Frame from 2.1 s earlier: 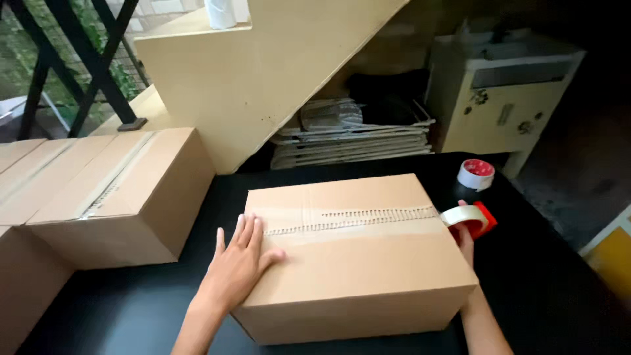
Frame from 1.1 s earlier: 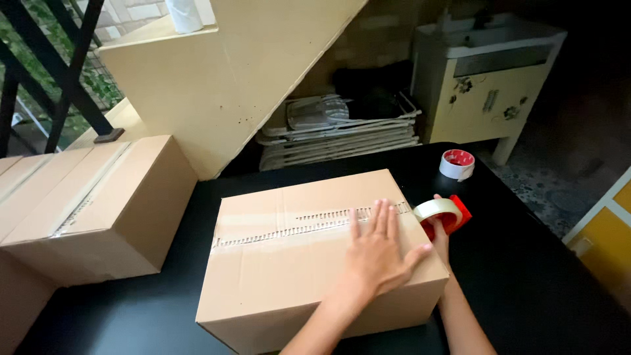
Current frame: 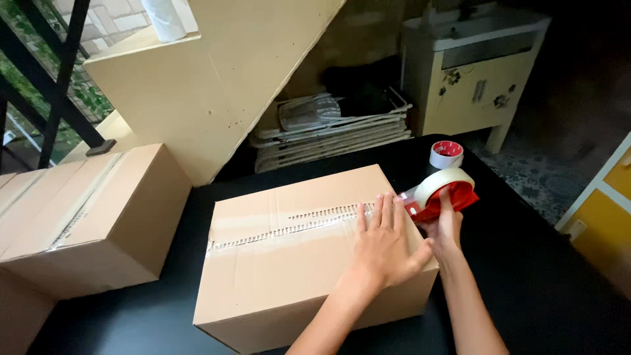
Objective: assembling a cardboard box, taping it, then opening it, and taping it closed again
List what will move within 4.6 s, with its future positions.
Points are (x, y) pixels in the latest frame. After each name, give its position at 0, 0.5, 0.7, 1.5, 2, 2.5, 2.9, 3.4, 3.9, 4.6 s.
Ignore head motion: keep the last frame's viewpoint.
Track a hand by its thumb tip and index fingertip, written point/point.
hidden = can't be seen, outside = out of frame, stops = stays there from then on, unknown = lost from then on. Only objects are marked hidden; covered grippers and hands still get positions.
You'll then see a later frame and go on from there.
red tape dispenser with clear tape: (441, 195) (440, 200) (435, 200) (432, 222) (425, 213) (423, 211) (423, 211) (422, 210) (431, 219) (477, 234)
left hand: (434, 243)/(400, 201) (433, 244)/(400, 201) (434, 237)/(399, 190) (420, 222)/(404, 166) (428, 212)/(412, 176) (419, 211)/(412, 200) (419, 210)/(413, 204) (412, 207)/(413, 205) (406, 205)/(414, 206) (390, 183)/(381, 157)
right hand: (443, 184)/(445, 196) (434, 196)/(419, 200) (413, 203)/(410, 202) (455, 219)/(488, 174) (403, 222)/(411, 189) (404, 217)/(409, 190) (401, 217)/(408, 191) (403, 217)/(407, 189) (418, 218)/(424, 186) (436, 249)/(430, 238)

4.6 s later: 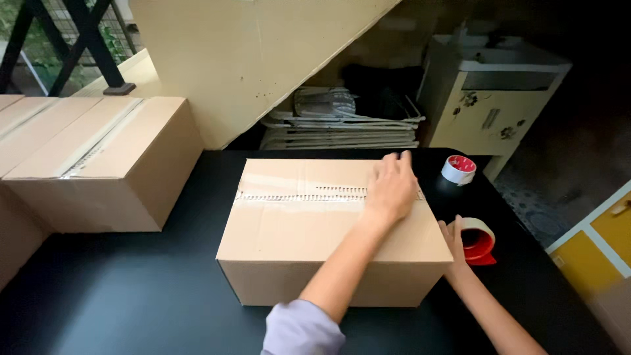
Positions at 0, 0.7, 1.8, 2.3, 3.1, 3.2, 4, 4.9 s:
cardboard box with torn taped seam: (333, 227) (319, 229) (300, 238) (238, 258) (89, 314) (66, 324) outside outside
red tape dispenser with clear tape: (474, 243) (448, 253) (448, 253) (448, 253) hidden hidden hidden hidden
left hand: (413, 176)/(410, 151) (390, 154)/(370, 141) (241, 204)/(245, 182) (160, 234)/(165, 207) outside outside outside outside
right hand: (434, 250)/(429, 239) (383, 172)/(411, 152) (343, 212)/(343, 189) (279, 222)/(276, 197) (65, 326)/(92, 279) (40, 344)/(61, 294) (9, 285)/outside (18, 281)/outside

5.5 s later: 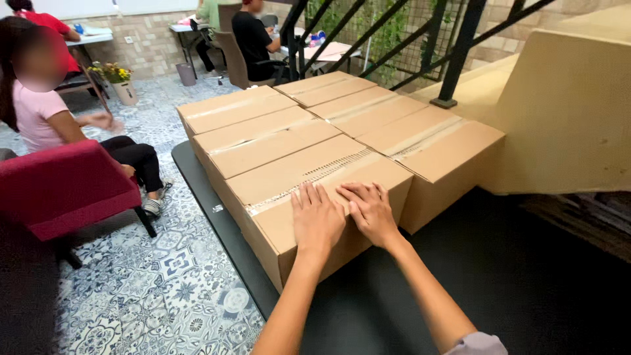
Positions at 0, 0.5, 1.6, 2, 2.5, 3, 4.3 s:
cardboard box with torn taped seam: (315, 207) (313, 206) (306, 194) stops
left hand: (335, 202)/(318, 187) (332, 204)/(316, 188) (321, 190)/(308, 178) (318, 187)/(305, 176) (317, 186)/(305, 175) (317, 186)/(305, 176) (329, 202)/(321, 182)
right hand: (349, 204)/(336, 190) (347, 204)/(335, 190) (335, 192)/(329, 172) (332, 189)/(326, 169) (332, 189)/(325, 169) (331, 189)/(326, 169) (332, 191)/(332, 173)

